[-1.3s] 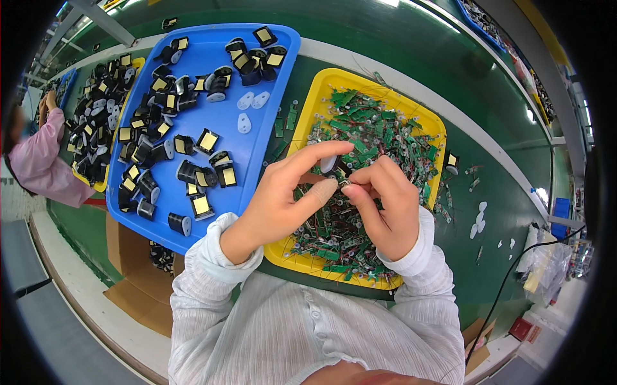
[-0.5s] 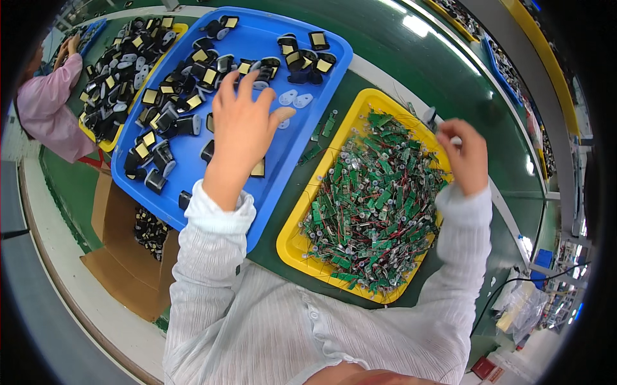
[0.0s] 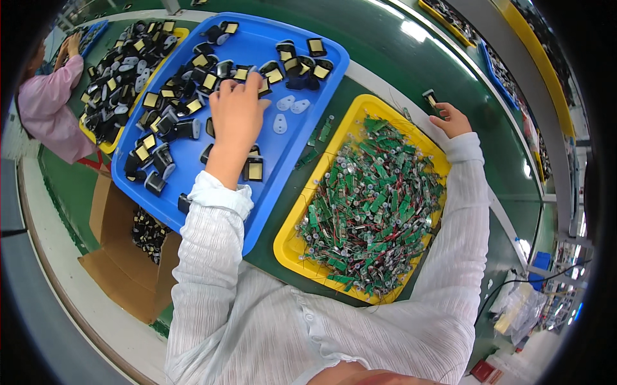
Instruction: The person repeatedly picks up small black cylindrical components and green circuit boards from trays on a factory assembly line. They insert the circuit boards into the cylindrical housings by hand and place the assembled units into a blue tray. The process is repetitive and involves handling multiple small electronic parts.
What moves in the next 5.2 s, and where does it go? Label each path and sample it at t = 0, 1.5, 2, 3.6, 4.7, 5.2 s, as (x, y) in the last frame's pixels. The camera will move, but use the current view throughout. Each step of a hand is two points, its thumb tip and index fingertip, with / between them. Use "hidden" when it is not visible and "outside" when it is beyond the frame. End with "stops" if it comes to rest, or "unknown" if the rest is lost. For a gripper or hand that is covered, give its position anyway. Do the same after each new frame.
black housing with grey cap: (431, 99) (272, 11) stops
black housing with grey cap: (260, 85) (380, 212) (378, 185) (387, 194) (386, 195) (386, 199)
left hand: (265, 102)/(258, 85) (367, 193)/(373, 199) (363, 190)/(364, 180) (368, 228)/(373, 198) (363, 200)/(376, 191) (362, 206)/(372, 196)

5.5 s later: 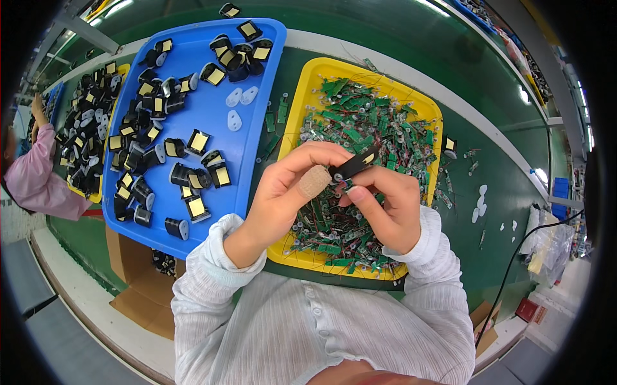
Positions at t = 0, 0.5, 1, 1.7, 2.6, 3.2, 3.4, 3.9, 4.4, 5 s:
black housing with grey cap: (355, 166) (340, 168) (344, 186) (345, 189) (342, 184) (340, 180) (341, 183) (332, 178) (331, 179) (382, 61)
green circuit board with wires: (347, 186) (344, 184) (366, 181) (363, 188) (357, 185) (350, 196) (357, 195) (354, 186) (353, 183) hidden
left hand: (328, 176)/(340, 168) (336, 183)/(337, 161) (334, 183)/(338, 157) (344, 195)/(345, 164) (344, 195)/(346, 159) (338, 200)/(357, 155) (339, 206)/(359, 156) (343, 194)/(350, 151) (345, 200)/(352, 155) (199, 150)/(205, 131)
right hand: (348, 195)/(348, 189) (347, 198)/(343, 185) (373, 188)/(375, 177) (369, 196)/(372, 185) (359, 198)/(362, 193) (351, 208)/(359, 195) (358, 207)/(365, 195) (361, 197)/(354, 189) (354, 202)/(354, 187) (401, 77)/(400, 71)

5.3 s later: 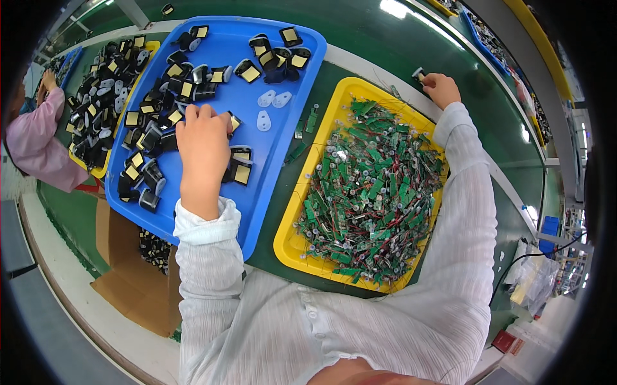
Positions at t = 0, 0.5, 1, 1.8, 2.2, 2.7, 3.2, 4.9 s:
black housing with grey cap: (422, 78) (240, 8) stops
black housing with grey cap: (230, 122) (263, 100) (355, 152) (379, 178) (375, 175) (370, 181) stops
green circuit board with wires: hidden hidden (390, 197) (392, 200) (384, 200) (375, 197) (379, 201) (370, 197)
left hand: (217, 137)/(223, 127) (268, 105)/(252, 100) (346, 172)/(346, 154) (364, 212)/(367, 183) (367, 208)/(365, 180) (358, 206)/(360, 183) (366, 206)/(368, 184) (351, 184)/(365, 175)
right hand: (425, 88)/(423, 81) (393, 198)/(397, 187) (387, 203)/(399, 193) (375, 205)/(397, 194) (373, 205)/(392, 200) (364, 212)/(379, 205) (369, 208)/(385, 193) (375, 206)/(373, 196)

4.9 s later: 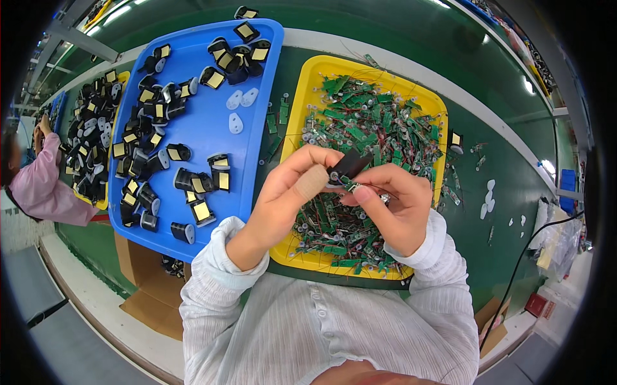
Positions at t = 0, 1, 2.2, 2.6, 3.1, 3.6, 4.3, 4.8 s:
black housing with grey cap: (348, 167) (346, 191) (341, 195) (340, 195) (338, 178) (321, 192) (394, 32) (353, 32)
black housing with grey cap: (188, 89) (188, 89) (188, 89) (188, 89) (188, 89) (188, 89) (188, 89) (210, 94)
green circuit board with wires: (349, 184) (364, 191) (356, 192) (351, 200) (350, 193) (359, 190) hidden hidden
left hand: (322, 174)/(340, 161) (331, 191)/(339, 164) (333, 189)/(343, 168) (339, 199)/(345, 174) (341, 194)/(357, 159) (343, 202)/(355, 162) (217, 101)/(200, 88) (216, 103)/(200, 91)
right hand: (357, 193)/(353, 182) (373, 201)/(374, 185) (361, 203)/(362, 182) (355, 211)/(359, 214) (348, 202)/(359, 198) (361, 206)/(362, 197) (406, 43)/(408, 39) (423, 101)/(418, 86)

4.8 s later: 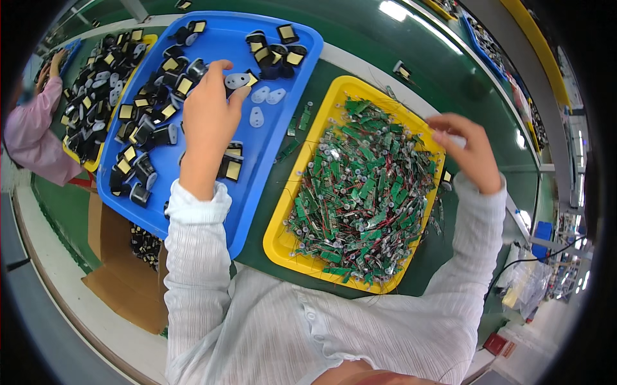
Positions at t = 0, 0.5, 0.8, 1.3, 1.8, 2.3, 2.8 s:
black housing with grey cap: (237, 82) (319, 140) (352, 172) (363, 187) (367, 165) (366, 170) (360, 172)
green circuit board with wires: hidden (380, 176) (381, 193) (375, 190) (370, 192) (364, 196) (362, 203)
left hand: (239, 93)/(227, 77) (323, 152)/(321, 132) (350, 196)/(348, 170) (358, 202)/(361, 183) (353, 200)/(356, 175) (355, 199)/(354, 179) (347, 191)/(348, 180)
right hand: (427, 135)/(425, 121) (375, 180)/(388, 179) (393, 183)/(387, 166) (384, 197)/(381, 183) (377, 197)/(379, 187) (368, 202)/(370, 190) (355, 214)/(365, 193)

